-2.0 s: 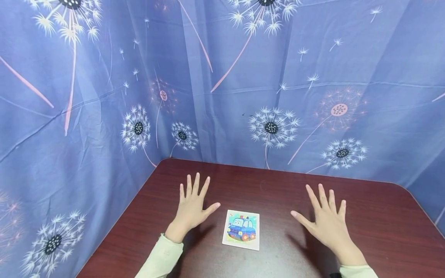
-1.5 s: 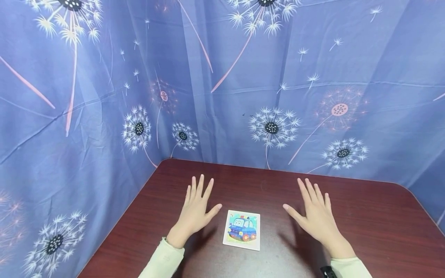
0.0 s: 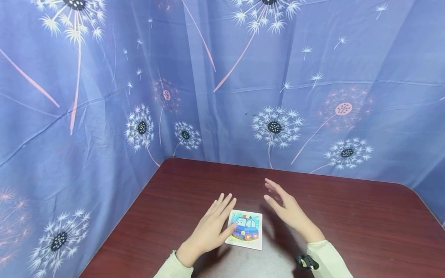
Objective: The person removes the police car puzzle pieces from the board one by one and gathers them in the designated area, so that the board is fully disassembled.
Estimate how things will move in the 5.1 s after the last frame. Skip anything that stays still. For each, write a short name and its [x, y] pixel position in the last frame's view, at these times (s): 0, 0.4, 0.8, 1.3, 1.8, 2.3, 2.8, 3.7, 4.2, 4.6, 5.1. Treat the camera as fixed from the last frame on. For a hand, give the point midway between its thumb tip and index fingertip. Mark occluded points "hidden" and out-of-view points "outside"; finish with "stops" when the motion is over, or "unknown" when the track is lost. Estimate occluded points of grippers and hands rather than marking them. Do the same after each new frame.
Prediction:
green-blue corner puzzle piece: [236, 217] [236, 217] [236, 217] [236, 217] [236, 217] [236, 217] [236, 217] [236, 216] [237, 215] [238, 214] [244, 211]
left hand: [238, 212] [244, 221] [247, 231] [251, 243] [250, 247] stops
right hand: [267, 188] [258, 191] [249, 196] [242, 206] [240, 212] [240, 216] [240, 217] [240, 214] [239, 213] [240, 210] [247, 207]

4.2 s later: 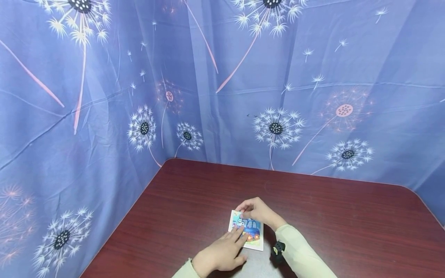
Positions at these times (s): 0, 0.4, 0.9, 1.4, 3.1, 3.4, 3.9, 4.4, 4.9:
green-blue corner puzzle piece: [238, 215] [239, 214] [245, 211] [256, 210] [275, 217] stops
right hand: [241, 214] [242, 211] [249, 208] [259, 207] [278, 215] [277, 214] [277, 214] [273, 208] [259, 208]

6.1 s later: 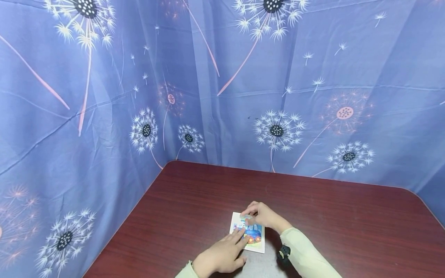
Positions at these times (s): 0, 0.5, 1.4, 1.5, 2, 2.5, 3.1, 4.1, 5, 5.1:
edge puzzle piece with siren: [246, 219] [247, 219] [247, 219] [247, 219] [246, 219] [248, 216] [260, 213] [284, 212] [292, 220] [292, 220]
right hand: [245, 220] [246, 222] [247, 221] [248, 220] [248, 218] [250, 215] [260, 209] [284, 209] [293, 217] [293, 217]

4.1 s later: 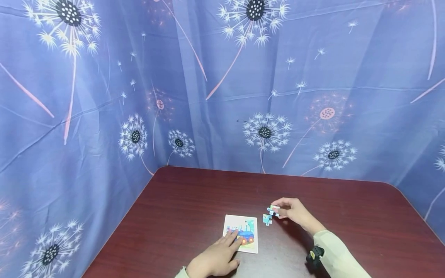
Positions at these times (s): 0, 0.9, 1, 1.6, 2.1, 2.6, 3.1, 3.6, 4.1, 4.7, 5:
edge puzzle piece with siren: [274, 211] [283, 219] stops
right hand: [274, 208] [283, 216] [283, 216] [284, 218] [283, 219] [284, 216] [273, 210] [255, 214] [249, 222] [249, 228] [250, 228]

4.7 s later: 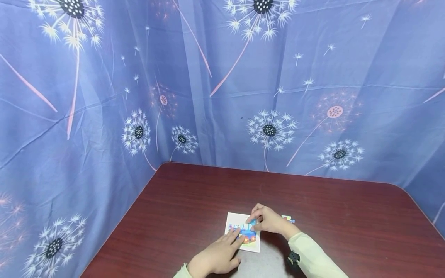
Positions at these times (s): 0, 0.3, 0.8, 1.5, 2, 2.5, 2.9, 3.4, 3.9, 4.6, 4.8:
light blue corner puzzle piece: [252, 223] [252, 223] [252, 221] [253, 219] [260, 213] [274, 210] [288, 210] [301, 217] [303, 221] stops
right hand: [252, 227] [252, 227] [252, 222] [254, 217] [262, 210] [274, 206] [288, 207] [301, 213] [304, 219] stops

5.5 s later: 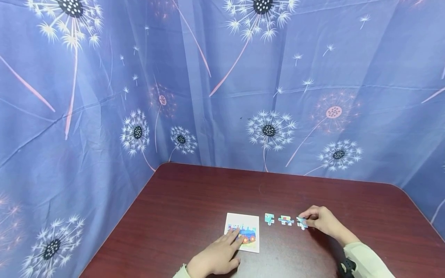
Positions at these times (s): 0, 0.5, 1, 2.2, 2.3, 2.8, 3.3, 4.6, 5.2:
left hand: [246, 249] [246, 249] [246, 250] [249, 258] [249, 258] unknown
right hand: [303, 221] [298, 213] [280, 208] [241, 217] [240, 219] [235, 224] [235, 228] [235, 226] [235, 223]

